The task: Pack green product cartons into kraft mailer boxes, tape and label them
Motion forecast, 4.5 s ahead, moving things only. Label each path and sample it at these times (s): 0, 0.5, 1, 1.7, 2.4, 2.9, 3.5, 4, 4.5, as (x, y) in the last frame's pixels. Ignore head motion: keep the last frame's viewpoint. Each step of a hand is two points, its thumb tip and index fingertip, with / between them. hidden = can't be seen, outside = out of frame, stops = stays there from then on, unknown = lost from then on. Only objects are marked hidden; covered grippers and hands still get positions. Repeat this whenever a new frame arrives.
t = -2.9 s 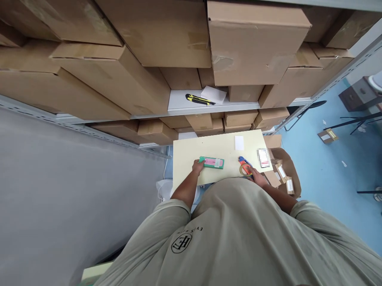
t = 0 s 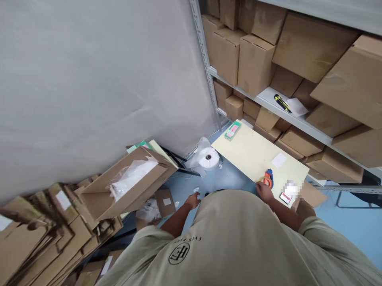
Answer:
kraft mailer box: hidden hidden outside outside outside outside outside outside (134, 149)
left hand: (199, 201)/(200, 195) (181, 210)/(184, 208) (197, 208)/(197, 203) (168, 220)/(167, 215) outside outside outside outside (15, 159)/(50, 152)
right hand: (256, 186)/(255, 186) (287, 192)/(291, 190) (286, 187)/(288, 186) (238, 162)/(241, 158) (204, 175)/(208, 172) (197, 176)/(200, 172) (187, 181)/(191, 179) (158, 170)/(170, 163) (190, 163)/(196, 153)

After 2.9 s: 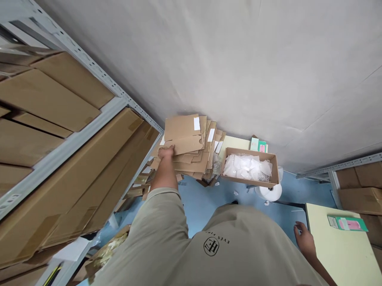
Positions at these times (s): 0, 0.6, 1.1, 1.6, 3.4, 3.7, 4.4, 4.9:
kraft mailer box: (183, 134) (185, 131) (234, 126) (358, 212) (373, 272) (376, 279) outside outside
left hand: (174, 145)/(167, 148) (171, 136)/(169, 136) (212, 119)/(202, 118) (367, 194)/(338, 176) outside outside (362, 270)/(376, 277) (355, 272)/(373, 284)
right hand: (294, 226)/(295, 224) (287, 221)/(287, 220) (296, 201)/(297, 198) outside/(381, 263) outside outside outside outside

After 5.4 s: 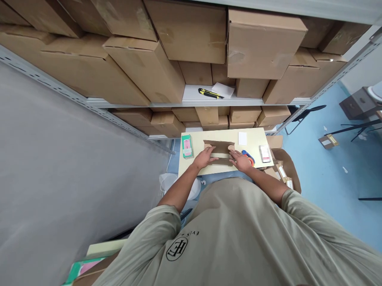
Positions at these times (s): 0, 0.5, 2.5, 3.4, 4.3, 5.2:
blue and orange tape dispenser: (248, 157) (248, 157) hidden (228, 143) (222, 146) (226, 153)
left hand: (218, 157)/(216, 147) (219, 153)/(212, 142) (217, 163)/(216, 154) (209, 138)/(212, 143) (209, 146)/(207, 148) (208, 161)/(206, 164)

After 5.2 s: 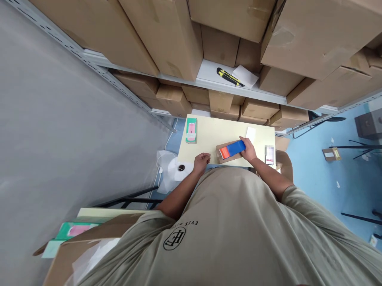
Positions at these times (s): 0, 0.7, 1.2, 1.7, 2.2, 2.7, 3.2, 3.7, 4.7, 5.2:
kraft mailer box: (230, 154) (230, 154) (232, 155) (234, 156) (245, 151) (244, 147) (240, 141) (251, 137) (248, 138) (248, 139)
blue and orange tape dispenser: (232, 149) (231, 151) (232, 152) (234, 148) (246, 145) (267, 139) (274, 140) (270, 141) (262, 139) (264, 140)
left hand: (212, 154)/(209, 156) (219, 155)/(216, 159) (217, 157)/(211, 154) (228, 162)/(220, 141) (228, 159)/(226, 137) (225, 158)/(225, 139) (219, 152)/(221, 133) (241, 156)/(244, 131) (245, 152)/(249, 136) (245, 151)/(249, 136)
right hand: (242, 149)/(238, 137) (241, 149)/(236, 139) (241, 149)/(236, 139) (244, 147)/(240, 138) (254, 145)/(251, 136) (274, 143)/(273, 133) (279, 143)/(279, 135) (275, 145)/(273, 137) (259, 139)/(254, 135) (258, 142)/(254, 137)

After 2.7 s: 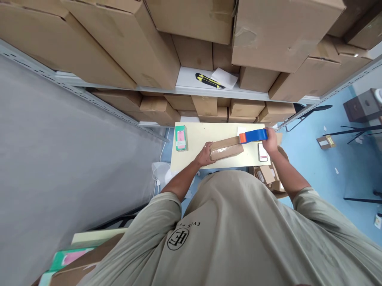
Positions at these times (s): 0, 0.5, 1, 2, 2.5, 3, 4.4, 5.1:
kraft mailer box: (226, 149) (222, 143) (226, 140) stops
blue and orange tape dispenser: (253, 137) (260, 136) (257, 138) (246, 137) (248, 138) (258, 149) (249, 150) (249, 150)
left hand: (218, 161)/(215, 142) (210, 155)/(210, 136) (232, 156)/(232, 131) (237, 151)/(239, 136) (236, 151)/(238, 135) (236, 151)/(238, 135) (225, 151)/(227, 133) (226, 151)/(227, 134)
right hand: (263, 138)/(261, 130) (269, 138)/(267, 130) (265, 140)/(262, 133) (247, 137)/(243, 134) (247, 140)/(243, 135) (260, 152)/(258, 147) (231, 139)/(231, 139) (233, 138)/(233, 134)

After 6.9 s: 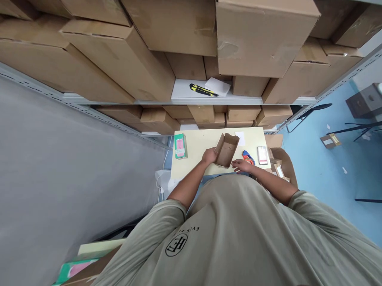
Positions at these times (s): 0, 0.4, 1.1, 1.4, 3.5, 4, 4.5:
kraft mailer box: (226, 150) (225, 148) (223, 149) (223, 149) outside outside outside
left hand: (218, 152)/(218, 153) (222, 141)/(219, 139) (189, 148)/(175, 143) (188, 151)/(175, 145) outside outside outside
right hand: (229, 164)/(232, 162) (238, 155)/(240, 149) (238, 159)/(234, 155) (237, 157)/(236, 153) (138, 269)/(158, 243) (128, 280)/(150, 252) (134, 274)/(153, 247)

